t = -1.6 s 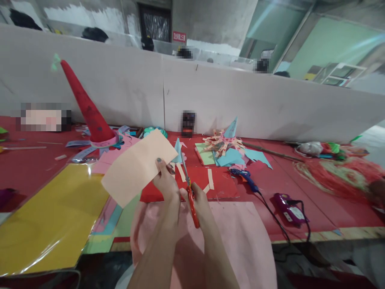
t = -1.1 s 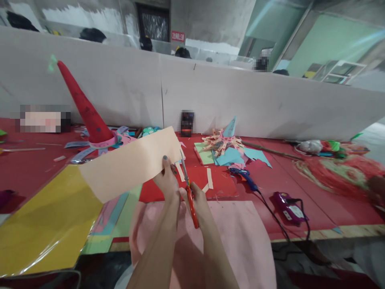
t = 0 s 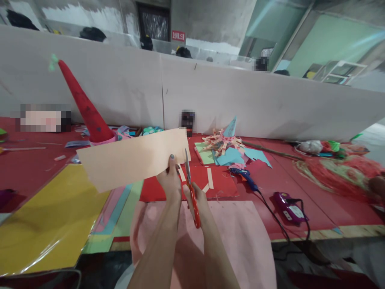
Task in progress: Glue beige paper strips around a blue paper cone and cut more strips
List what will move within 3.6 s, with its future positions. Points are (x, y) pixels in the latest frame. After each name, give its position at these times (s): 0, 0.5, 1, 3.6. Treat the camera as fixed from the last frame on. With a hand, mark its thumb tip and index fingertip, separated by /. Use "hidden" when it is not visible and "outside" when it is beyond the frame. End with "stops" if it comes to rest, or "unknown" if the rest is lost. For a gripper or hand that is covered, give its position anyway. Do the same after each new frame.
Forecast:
beige paper sheet: (135, 159) (135, 159) (144, 156) (161, 151)
red and yellow scissors: (191, 189) (192, 189) (192, 188) (200, 186)
left hand: (173, 155)/(177, 165) (173, 155)/(177, 167) (174, 156)/(177, 168) (187, 157)/(186, 170)
right hand: (182, 188)/(186, 192) (182, 187)/(187, 194) (182, 188)/(193, 195) (195, 181)/(189, 186)

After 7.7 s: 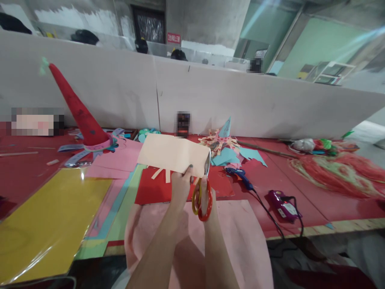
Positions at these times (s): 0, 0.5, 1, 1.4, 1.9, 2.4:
beige paper sheet: (174, 154) (179, 155) (150, 157) (141, 158) (148, 155) (148, 155)
red and yellow scissors: hidden (209, 183) (191, 187) (188, 192) (191, 190) (191, 190)
left hand: (193, 166)/(190, 180) (198, 166)/(197, 176) (176, 157)/(180, 168) (170, 158)/(176, 167) (177, 158)/(181, 166) (178, 158)/(182, 167)

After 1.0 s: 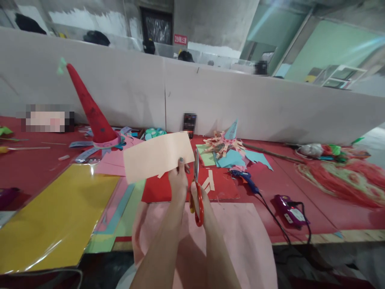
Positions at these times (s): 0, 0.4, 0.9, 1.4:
beige paper sheet: (159, 156) (150, 156) (156, 154) (156, 153)
right hand: (193, 181)/(186, 188) (187, 192)/(189, 197) (189, 188)/(191, 196) (192, 186)/(191, 196)

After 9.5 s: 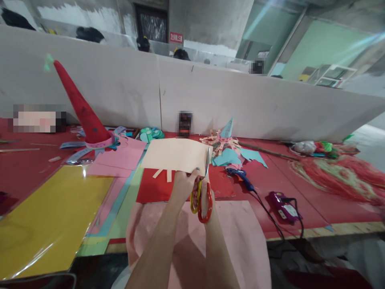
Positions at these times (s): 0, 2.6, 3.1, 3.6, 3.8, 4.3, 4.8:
beige paper sheet: (176, 156) (191, 162) (169, 152) (140, 154) (140, 154) (164, 149) (160, 150)
left hand: (198, 169)/(195, 177) (206, 173)/(203, 184) (182, 159)/(183, 165) (160, 157)/(165, 160) (163, 156)/(169, 161) (177, 159)/(178, 161) (179, 158)/(180, 161)

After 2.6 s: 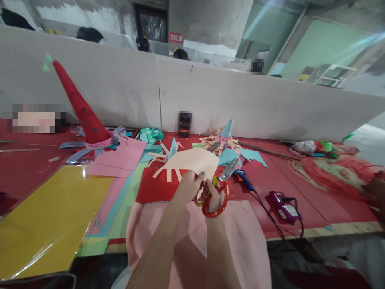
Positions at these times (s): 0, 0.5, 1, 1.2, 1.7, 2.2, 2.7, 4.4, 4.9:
beige paper sheet: (191, 162) (168, 152) (140, 154) (140, 154) (164, 149) (160, 150) (162, 152) stops
left hand: (206, 173)/(203, 184) (182, 158)/(183, 165) (160, 157)/(165, 160) (163, 156)/(169, 161) (177, 158)/(178, 161) (179, 158)/(180, 161) (178, 159)/(179, 160) (180, 159)/(182, 164) (180, 158)/(181, 163)

